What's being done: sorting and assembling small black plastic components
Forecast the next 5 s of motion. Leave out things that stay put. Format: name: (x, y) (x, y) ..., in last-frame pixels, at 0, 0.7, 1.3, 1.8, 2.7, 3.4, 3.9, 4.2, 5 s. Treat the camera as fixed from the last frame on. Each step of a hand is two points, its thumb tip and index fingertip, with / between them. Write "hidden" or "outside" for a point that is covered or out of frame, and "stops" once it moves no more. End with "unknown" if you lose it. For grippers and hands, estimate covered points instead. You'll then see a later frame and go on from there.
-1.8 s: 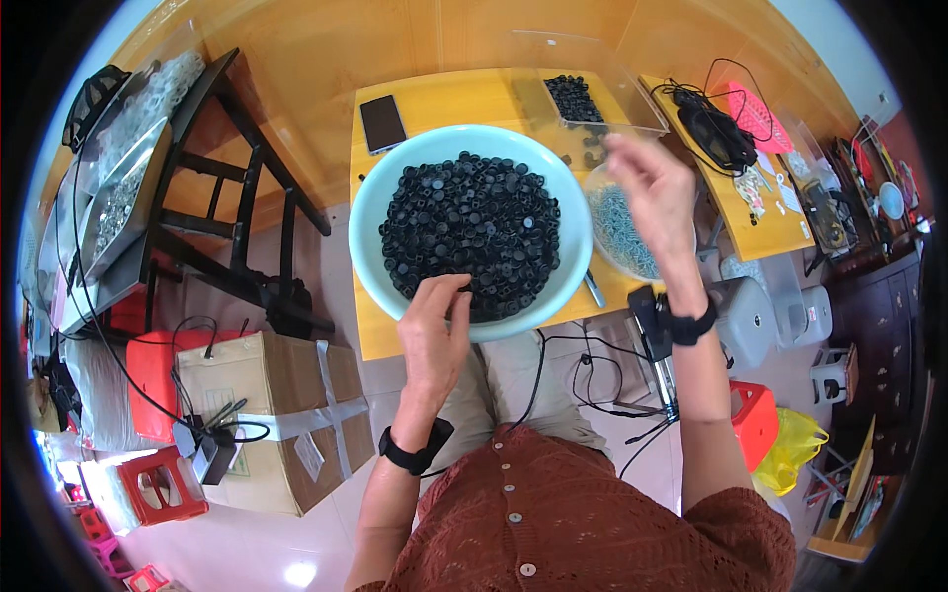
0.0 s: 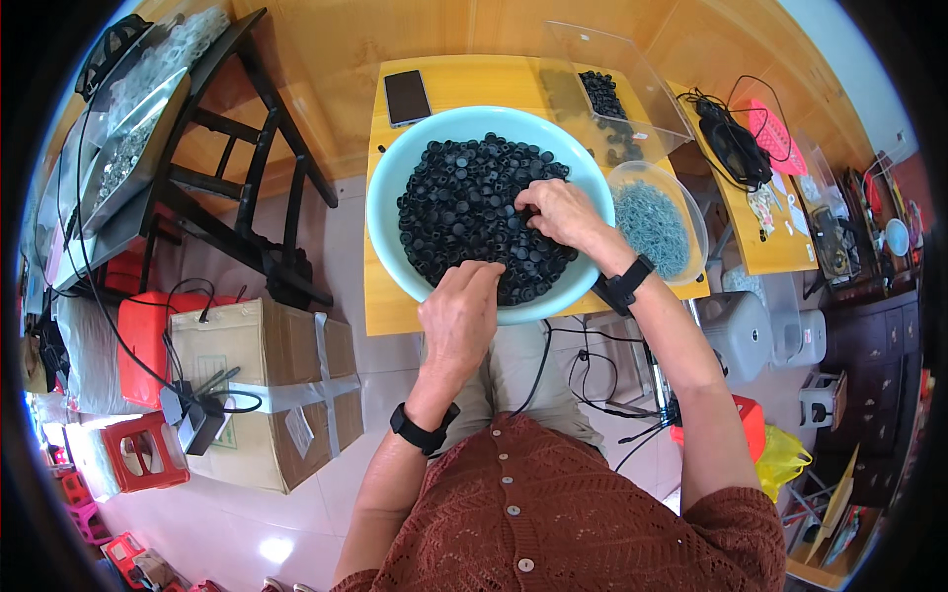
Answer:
small black plastic inner piece: hidden hidden (503, 262) (506, 258) hidden hidden hidden hidden (533, 320)
tiny blue-grey metal spring: hidden hidden hidden hidden (647, 233) (653, 246) (659, 244) (659, 249) (543, 315)
left hand: (490, 281)/(498, 270) (496, 262)/(501, 247) (492, 264)/(493, 252) (495, 258)/(497, 248) (593, 284)/(599, 273) (654, 254)/(648, 249) (640, 238)/(635, 238) (646, 243)/(641, 239) (512, 322)/(525, 303)
right hand: (537, 217)/(526, 207) (539, 261)/(539, 246) (637, 241)/(636, 227) (637, 232)/(634, 226) (651, 236)/(649, 222) (662, 249)/(657, 240) (669, 244)/(664, 231) (674, 246)/(672, 234) (557, 321)/(557, 305)

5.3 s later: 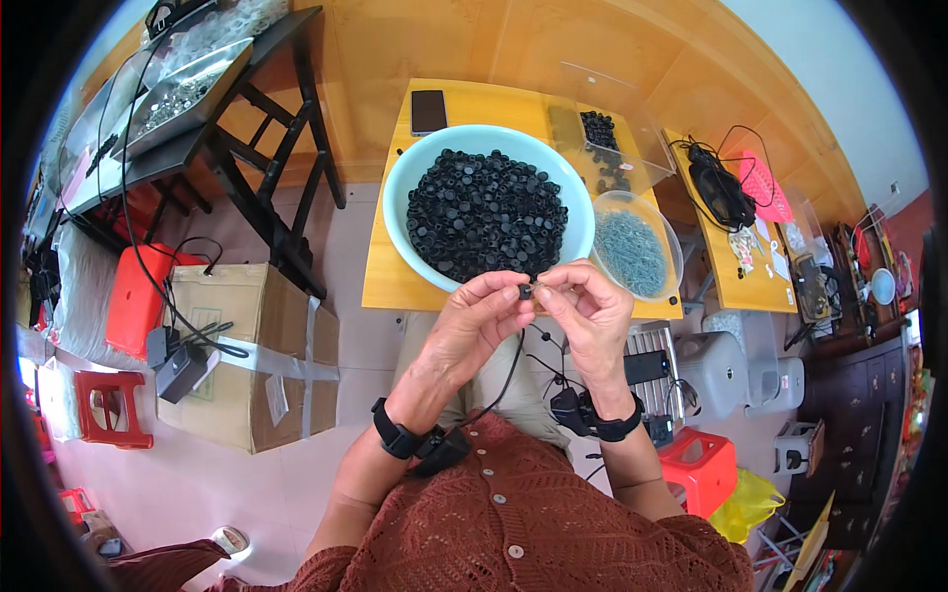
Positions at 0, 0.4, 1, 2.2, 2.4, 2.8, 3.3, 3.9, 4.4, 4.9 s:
small black plastic inner piece: (526, 292) (527, 289) (529, 292) (539, 301) (563, 298) (571, 309) (565, 316) (569, 303) (552, 290) (560, 287)
round black plastic cap: hidden hidden hidden hidden hidden hidden hidden (519, 238) (508, 278) (532, 279)
left hand: (508, 289)/(521, 276) (511, 286)/(522, 272) (515, 291)/(525, 277) (523, 297)/(530, 290) (509, 267)/(511, 260) (496, 248)/(509, 235) (489, 251)/(485, 241) (508, 243)/(518, 226) (490, 276)/(508, 257) (517, 278)/(532, 259)
right hand: (542, 293)/(543, 278) (542, 297)/(543, 285) (547, 299)/(548, 287) (536, 313)/(549, 291) (558, 309)/(570, 291) (569, 319)/(579, 301) (564, 327)/(573, 309) (569, 311)/(579, 294) (554, 303)/(557, 280) (558, 300)/(564, 276)

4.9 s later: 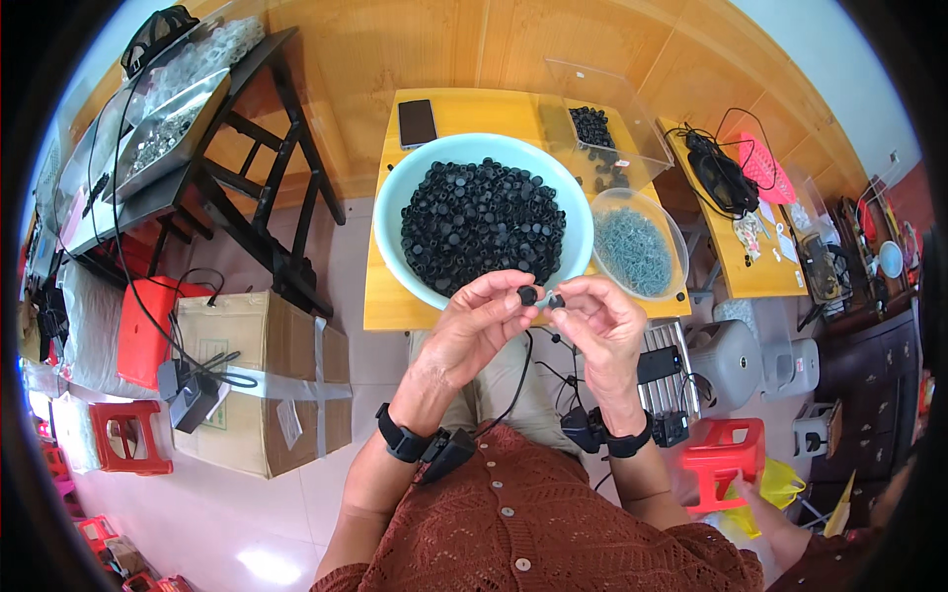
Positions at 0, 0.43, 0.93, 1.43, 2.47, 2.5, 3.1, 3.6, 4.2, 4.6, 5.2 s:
small black plastic inner piece: (557, 302) (559, 313) (551, 314) (547, 311) stops
left hand: (511, 297)/(526, 275) (512, 301)/(528, 279) (515, 305)/(530, 283) (515, 307)/(531, 284) (519, 302)/(534, 284) (519, 303)/(534, 284) (518, 306)/(531, 287) (517, 302)/(531, 284) (519, 306)/(529, 286) (517, 311)/(527, 288) (521, 318)/(525, 290)
right hand: (556, 315)/(560, 291) (558, 322)/(564, 301) (554, 322)/(555, 303) (553, 319)/(560, 301) (554, 317)/(560, 293) (554, 317)/(560, 293) (550, 319)/(551, 293) (552, 315)/(557, 284) (548, 318)/(553, 285) (549, 320)/(552, 306) (552, 321)/(556, 312)

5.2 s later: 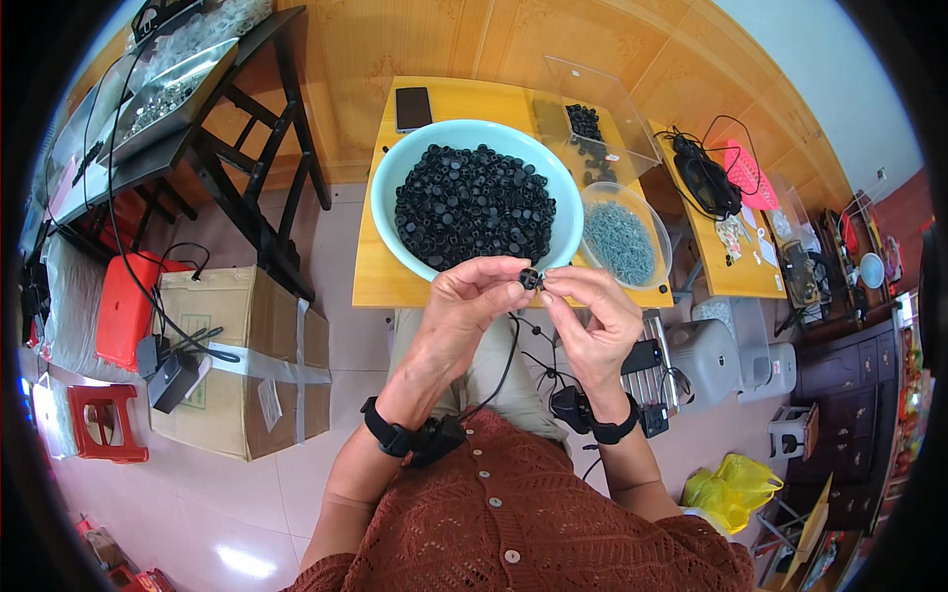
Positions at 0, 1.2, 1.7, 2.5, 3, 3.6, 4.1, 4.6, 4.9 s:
left hand: (518, 290)/(521, 263) (508, 290)/(514, 266) (502, 286)/(511, 266) (504, 289)/(508, 270) (502, 290)/(508, 273) (495, 281)/(504, 267) stops
right hand: (548, 294)/(553, 283) (536, 292)/(547, 277) (537, 294)/(543, 275) (532, 299)/(535, 283) (529, 299)/(533, 283) (538, 295)/(539, 277) unknown

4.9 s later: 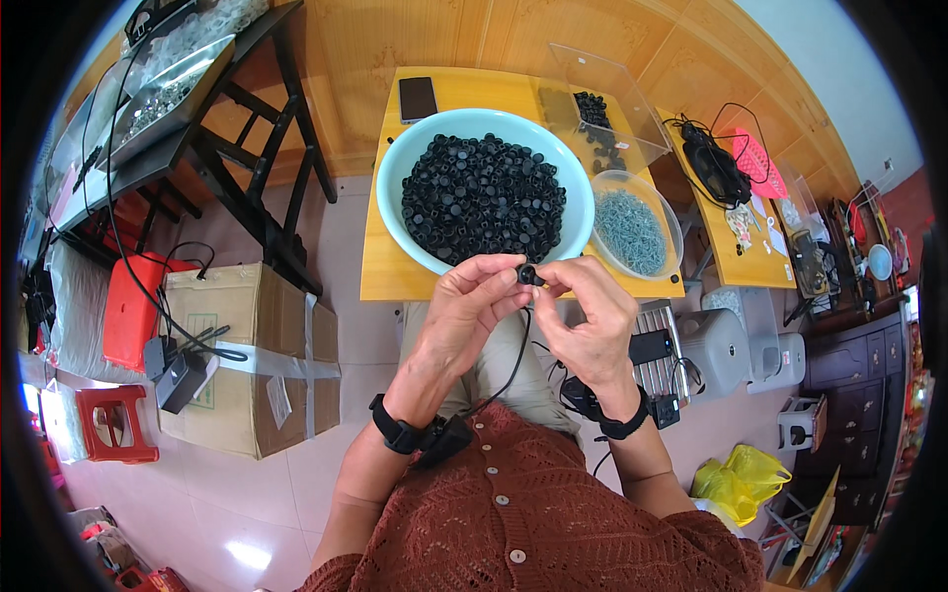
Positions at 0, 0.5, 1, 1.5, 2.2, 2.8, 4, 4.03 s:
left hand: (507, 273)/(515, 258) (508, 277)/(516, 261) (500, 273)/(513, 262) (501, 276)/(513, 263) (510, 286)/(513, 270) (511, 288)/(514, 269) (510, 299)/(512, 290) (509, 300)/(512, 291)
right hand: (548, 289)/(547, 272) (543, 289)/(543, 273) (544, 280)/(538, 263) (541, 284)/(535, 269) (538, 294)/(539, 280) (535, 295)/(537, 280) (527, 304)/(528, 295) (526, 305)/(528, 297)

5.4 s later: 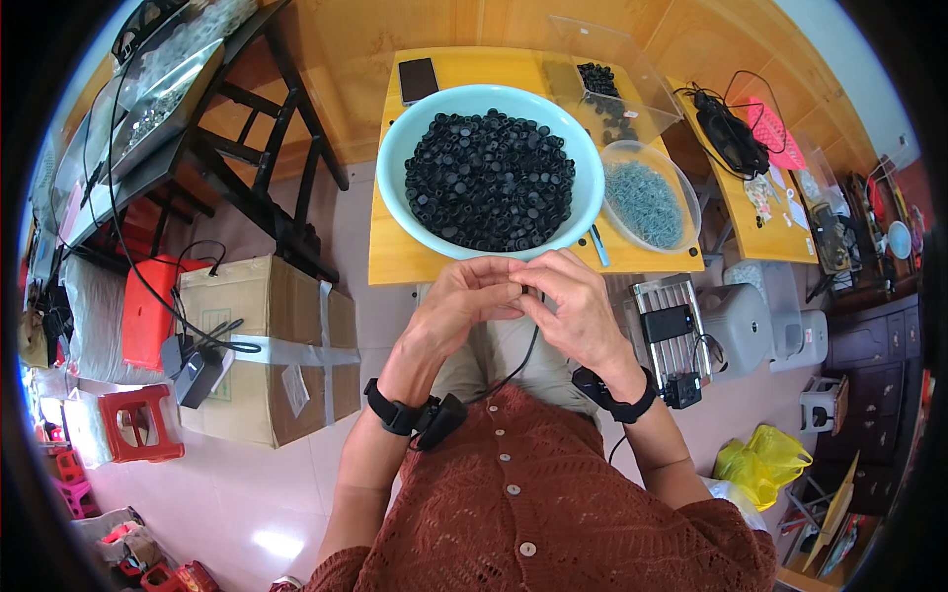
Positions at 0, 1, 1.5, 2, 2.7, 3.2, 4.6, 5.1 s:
round black plastic cap: hidden (519, 285) (517, 285) (518, 276) (535, 263) stops
left hand: (515, 286)/(523, 266) (506, 280)/(523, 263) (507, 279)/(521, 262) (506, 269)/(523, 257) (511, 268)/(520, 252) (519, 266)/(522, 251) stops
right hand: (526, 296)/(524, 278) (523, 290)/(526, 262) (523, 291)/(521, 264) (523, 286)/(531, 262) (540, 279)/(541, 250) (532, 277)/(540, 242) (544, 283)/(546, 252) (544, 280)/(544, 248)

